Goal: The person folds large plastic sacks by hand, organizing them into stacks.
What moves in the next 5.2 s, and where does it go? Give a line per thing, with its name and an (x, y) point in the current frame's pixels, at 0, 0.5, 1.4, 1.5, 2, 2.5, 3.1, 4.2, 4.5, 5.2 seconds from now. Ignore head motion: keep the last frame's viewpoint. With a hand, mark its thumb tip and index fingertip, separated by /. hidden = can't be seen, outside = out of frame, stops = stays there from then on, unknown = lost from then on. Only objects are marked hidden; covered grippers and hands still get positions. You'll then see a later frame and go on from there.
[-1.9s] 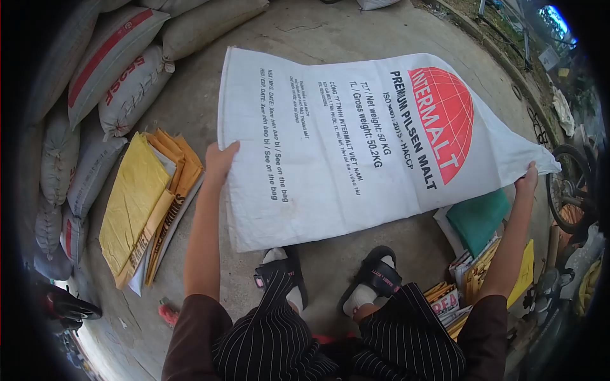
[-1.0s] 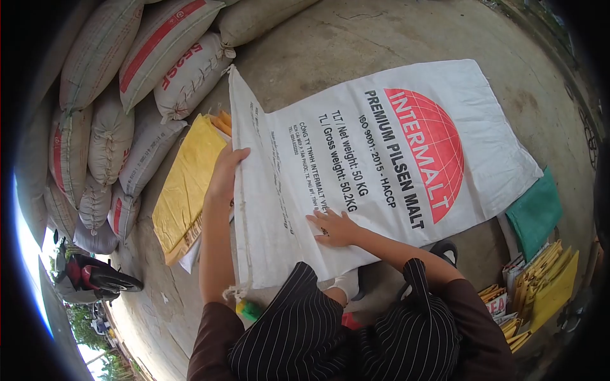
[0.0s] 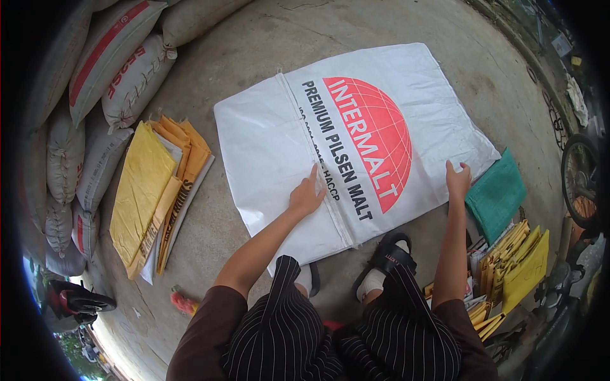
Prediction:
white Intermalt woven sack: (348, 152) (351, 147) (317, 157) (314, 157) (316, 155) (316, 155) (313, 157) (317, 184) (320, 178) (322, 187)
left hand: (325, 188)/(309, 164) (324, 200)/(323, 171) (320, 180)/(315, 180) (323, 187)/(308, 172) (346, 168)/(346, 137) (255, 181)/(271, 166) (253, 219)/(256, 201) (229, 220)/(236, 210) (313, 160)/(291, 150) (328, 170)/(313, 153)
right hand: (448, 161)/(461, 163) (473, 155)/(482, 169) (365, 229)/(347, 220) (366, 230)/(347, 220) (382, 169)/(388, 145) (441, 175)/(433, 157) (416, 171)/(403, 160) (413, 201)/(415, 191) (316, 183)/(330, 175) (330, 198)/(333, 198)

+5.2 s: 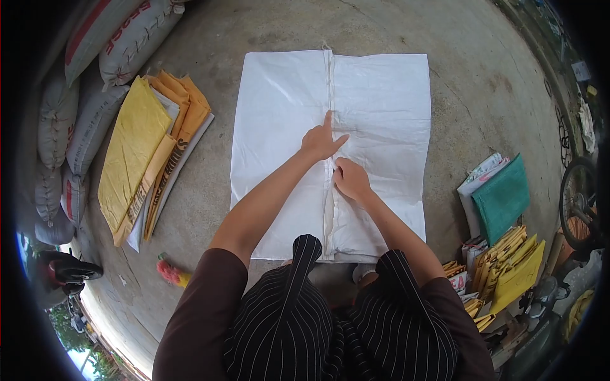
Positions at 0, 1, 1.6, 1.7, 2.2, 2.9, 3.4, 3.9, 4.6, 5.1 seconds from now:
white Intermalt woven sack: (331, 157) (338, 146) (333, 147) (333, 149) (332, 156) (336, 140) (333, 139) (334, 129) (333, 146) (335, 145)
left hand: (339, 140)/(324, 120) (337, 159)/(338, 119) (335, 159)/(335, 117) (334, 160)/(336, 120) (306, 159)/(324, 153) (240, 162)/(260, 150) (253, 209)/(253, 182) (250, 154)/(245, 161) (256, 143)/(236, 119) (249, 121)/(242, 111)
right hand: (338, 170)/(341, 171) (391, 90)/(404, 72) (397, 105)/(402, 84) (416, 133)/(410, 112) (420, 214)/(409, 200) (425, 166)/(425, 168) (421, 164)/(425, 170) (422, 165)/(429, 171) (419, 161)/(438, 139) (421, 142)/(423, 131)

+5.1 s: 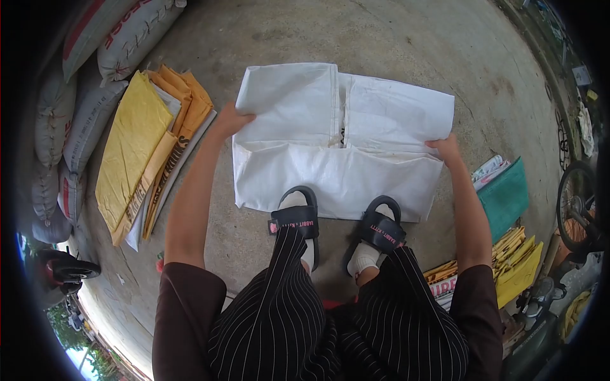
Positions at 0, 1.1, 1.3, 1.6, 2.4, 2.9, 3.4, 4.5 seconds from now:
white Intermalt woven sack: (341, 145) (343, 174) (342, 173) (336, 177) (337, 166) (347, 166) (349, 173) (277, 164)
left hand: (253, 118)/(246, 108) (233, 169)/(249, 161) (232, 168)/(250, 163) (232, 173)/(249, 166) (257, 142)/(243, 146) (282, 165)/(299, 152) (348, 177)/(348, 144) (332, 210)/(335, 188)
right hand: (426, 144)/(428, 132) (438, 165)/(431, 167) (428, 169)/(426, 161) (428, 179)/(431, 169) (425, 171)/(436, 183) (431, 166)/(440, 175) (430, 181)/(444, 188) (278, 175)/(293, 174)

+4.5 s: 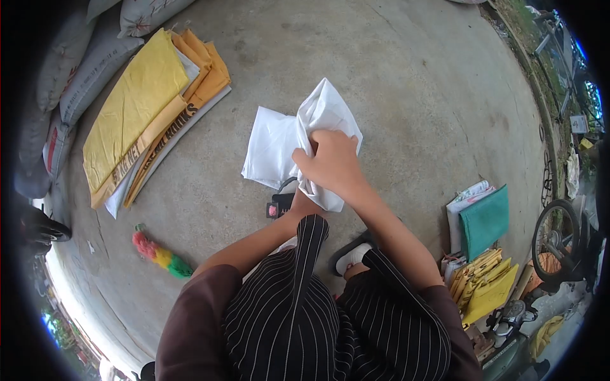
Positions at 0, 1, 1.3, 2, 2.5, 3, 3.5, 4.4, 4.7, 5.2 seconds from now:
white Intermalt woven sack: (300, 143) (346, 150) (406, 167) (462, 205) (537, 229) (504, 226) stops
yellow URAE woven sack: (132, 107) (132, 107) (132, 107) (132, 107) (132, 107) (132, 107) (132, 107) (132, 107) (124, 106) (239, 79)
left hand: (332, 202)/(338, 182) (290, 146)/(280, 142) (334, 156)/(321, 145) (390, 188)/(373, 170) (464, 160)/(469, 134) (375, 204)/(380, 184) (328, 195)/(328, 179) (166, 106)/(155, 93) (167, 99)/(157, 84) (341, 131)/(347, 102)
right hand: (301, 153)/(315, 155) (358, 176)/(352, 171) (402, 193)/(400, 180) (429, 240)/(424, 228) (503, 257)/(500, 246) (477, 243)/(473, 238) (471, 242)/(456, 240) (459, 225)/(463, 217) (435, 222)/(439, 211) (414, 137)/(404, 129)

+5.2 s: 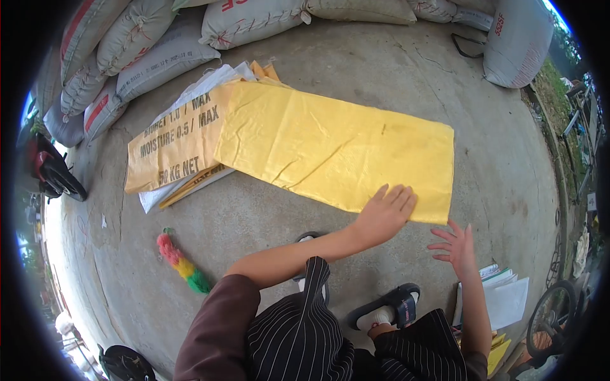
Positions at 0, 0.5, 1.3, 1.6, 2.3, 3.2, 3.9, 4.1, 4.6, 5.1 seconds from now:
yellow URAE woven sack: (334, 150) (396, 207) (530, 164) (455, 200) (416, 189) (396, 189) (383, 184) (376, 192) (363, 183) (336, 175)
left hand: (401, 216)/(411, 195) (346, 182)/(339, 155) (402, 26)/(387, 16) (394, 205)/(394, 175) (354, 246)/(362, 235) (377, 189)/(382, 162) (213, 101)/(214, 109) (195, 139)/(193, 144) (215, 139)/(209, 142) (197, 104)/(205, 108)
right hand: (452, 230)/(445, 221) (446, 259)/(454, 253) (573, 266)/(579, 257) (413, 280)/(414, 260) (449, 247)/(445, 241) (362, 260)/(368, 229) (487, 241)/(478, 244) (476, 253)/(473, 262) (441, 245)/(451, 224) (399, 236)/(412, 217)

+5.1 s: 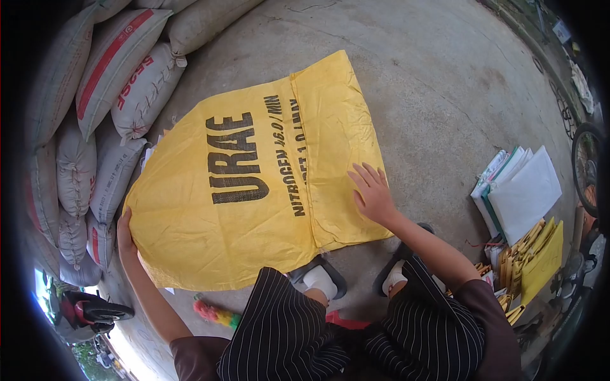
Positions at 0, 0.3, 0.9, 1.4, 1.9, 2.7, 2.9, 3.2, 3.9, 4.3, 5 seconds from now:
yellow URAE woven sack: (267, 176) (265, 173) (264, 178) (254, 183) (289, 167) (295, 170) (298, 167) (328, 153) (216, 184) (243, 195) (267, 183)
left hand: (130, 206)/(140, 202) (147, 213)/(150, 211) (159, 211)/(162, 203) (146, 202)/(150, 190) (284, 190)/(272, 161) (249, 204)/(240, 202) (257, 201)/(250, 206) (312, 195)/(313, 197) (130, 216)/(148, 199) (177, 222)/(173, 225) (233, 204)/(234, 183)
right hand: (355, 194)/(354, 169) (353, 205)/(354, 179) (359, 213)/(350, 188) (238, 246)/(229, 220) (247, 266)/(237, 252) (302, 197)/(307, 191) (321, 171)/(323, 165) (375, 119)/(375, 118) (164, 237)/(167, 224) (218, 217)/(212, 200) (232, 189)/(230, 185)

